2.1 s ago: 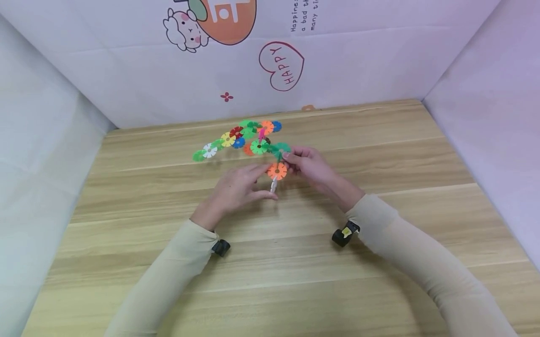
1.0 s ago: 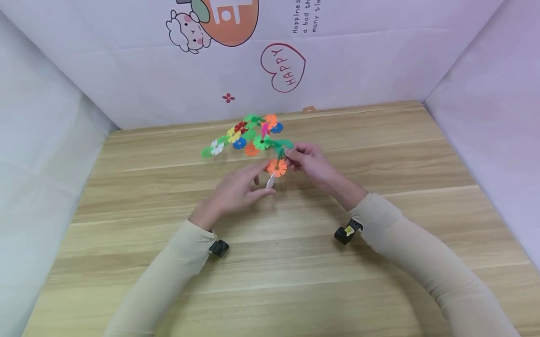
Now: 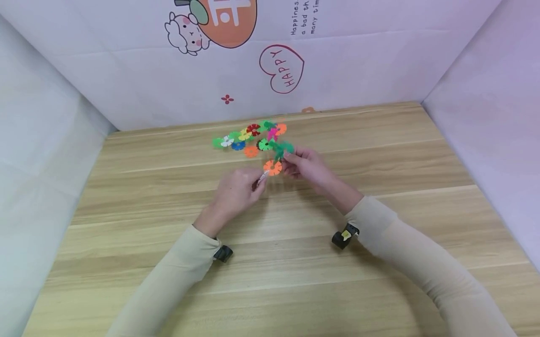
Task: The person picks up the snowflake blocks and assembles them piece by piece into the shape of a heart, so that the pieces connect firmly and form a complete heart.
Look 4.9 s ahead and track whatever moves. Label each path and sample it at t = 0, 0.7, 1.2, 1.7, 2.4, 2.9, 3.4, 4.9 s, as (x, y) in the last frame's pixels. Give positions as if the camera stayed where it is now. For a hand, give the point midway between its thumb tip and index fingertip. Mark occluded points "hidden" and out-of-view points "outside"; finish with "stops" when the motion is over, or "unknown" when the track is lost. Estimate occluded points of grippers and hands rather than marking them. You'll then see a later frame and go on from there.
multicolored snowflake block chain: (266, 144) (265, 155) (262, 147) (260, 143) (267, 134) (262, 144) (259, 147) (258, 142)
white snowflake block: (264, 176) (269, 182) (268, 184) (267, 182) (259, 173) (266, 174) (267, 177) (276, 168)
left hand: (266, 185) (273, 190) (273, 192) (271, 189) (265, 181) (271, 183) (273, 184) (281, 173)
right hand: (288, 159) (282, 181) (284, 180) (281, 177) (292, 166) (289, 171) (286, 175) (281, 166)

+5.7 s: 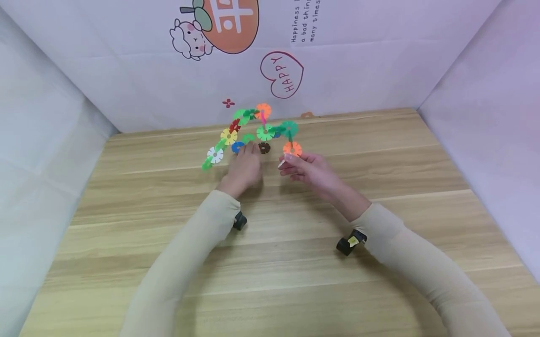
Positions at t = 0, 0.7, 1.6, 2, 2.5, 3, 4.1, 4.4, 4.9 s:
orange snowflake block: (253, 157) (259, 166) (266, 173) (268, 171) (268, 169) (267, 170) (271, 171) (271, 169) (275, 169)
left hand: (262, 156) (264, 167) (273, 183) (276, 180) (278, 175) (277, 176) (282, 177) stops
right hand: (287, 159) (287, 159) (285, 158) (283, 160) (283, 158) (283, 160) (285, 162) (284, 164) (285, 173)

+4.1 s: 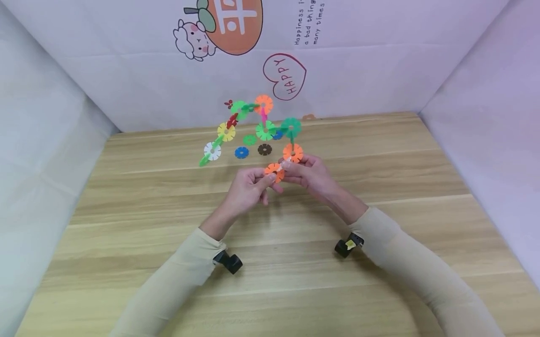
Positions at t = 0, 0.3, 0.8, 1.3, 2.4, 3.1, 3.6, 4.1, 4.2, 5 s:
white snowflake block: (283, 164) (285, 161) (288, 161) (293, 157) (291, 158) (291, 158) (289, 156) (287, 158) stops
orange snowflake block: (274, 173) (275, 170) (278, 170) (286, 166) (282, 166) (281, 167) (280, 166) (278, 168) stops
blue snowflake block: (241, 153) (241, 153) (241, 153) (241, 153) (255, 169) (270, 176) (267, 178) (267, 179) (268, 180) (273, 181)
left hand: (284, 179) (283, 178) (286, 179) (281, 179) (258, 171) (277, 182) (275, 183) (273, 184) stops
right hand: (287, 164) (286, 166) (287, 175) (293, 169) (291, 171) (290, 170) (288, 168) (285, 171) (285, 172) (285, 177)

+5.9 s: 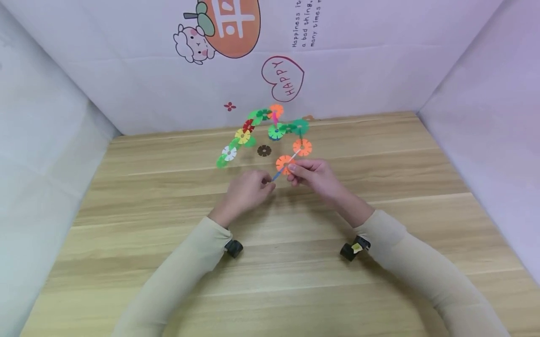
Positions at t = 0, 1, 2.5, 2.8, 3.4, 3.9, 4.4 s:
brown snowflake block: (264, 151) (265, 149) (267, 182) (261, 184) (262, 182) stops
left hand: (279, 185) (268, 148) (274, 187) (267, 189) (268, 185) stops

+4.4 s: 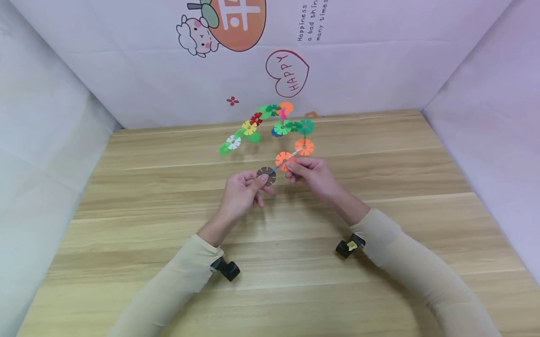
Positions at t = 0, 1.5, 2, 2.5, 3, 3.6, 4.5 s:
multicolored snowflake block chain: (283, 127) (270, 137) (257, 135) (262, 135) (258, 135) (260, 132) (310, 119)
white snowflake block: (295, 154) (295, 154) (288, 144) (293, 146) (291, 145) (292, 143) (342, 133)
orange snowflake block: (285, 161) (290, 166) (288, 156) (293, 160) (291, 158) (292, 157) (339, 146)
blue snowflake block: (275, 169) (286, 177) (288, 169) (293, 173) (291, 172) (292, 170) (338, 159)
brown snowflake block: (266, 176) (281, 187) (287, 181) (290, 183) (289, 181) (290, 179) (334, 169)
left hand: (273, 180) (283, 191) (290, 185) (293, 188) (288, 184) (278, 170) (259, 140)
right hand: (290, 167) (300, 171) (300, 185) (299, 187) (297, 184) (299, 182) (343, 171)

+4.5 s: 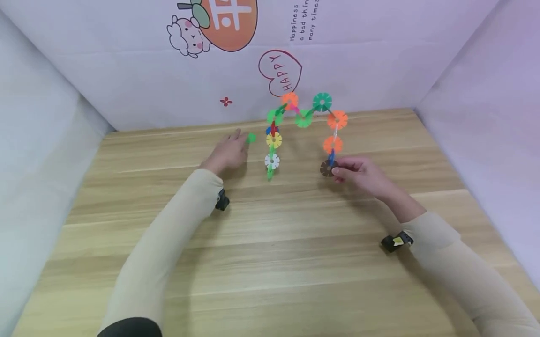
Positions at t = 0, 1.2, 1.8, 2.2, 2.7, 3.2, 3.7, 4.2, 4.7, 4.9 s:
multicolored snowflake block chain: (304, 119) (284, 123) (277, 125) (272, 125) (273, 129) (276, 126) (299, 120) (330, 119) (327, 121) (322, 122)
white snowflake block: (335, 133) (307, 135) (299, 135) (294, 136) (293, 141) (297, 139) (322, 134) (357, 134) (356, 136) (351, 136)
orange snowflake block: (332, 145) (303, 146) (294, 147) (289, 147) (288, 152) (292, 150) (317, 147) (353, 146) (352, 147) (347, 148)
blue snowflake block: (332, 158) (300, 159) (289, 158) (285, 158) (283, 163) (286, 161) (313, 159) (350, 158) (350, 159) (345, 160)
brown snowflake block: (328, 168) (295, 168) (284, 166) (279, 167) (278, 172) (281, 170) (308, 168) (345, 168) (346, 170) (341, 170)
light green snowflake block: (251, 139) (248, 174) (272, 179) (272, 181) (276, 180) (278, 178) (304, 179) (342, 180) stops
blue snowflake block: (270, 131) (270, 131) (270, 131) (270, 131) (270, 131) (270, 131) (270, 131) (270, 131) (274, 143) (268, 145)
left hand: (253, 140) (251, 179) (275, 188) (273, 190) (276, 190) (281, 188) (270, 168) (273, 135) (277, 144) (272, 146)
right hand: (337, 171) (304, 174) (292, 170) (288, 170) (286, 178) (290, 177) (316, 175) (355, 175) (357, 176) (352, 176)

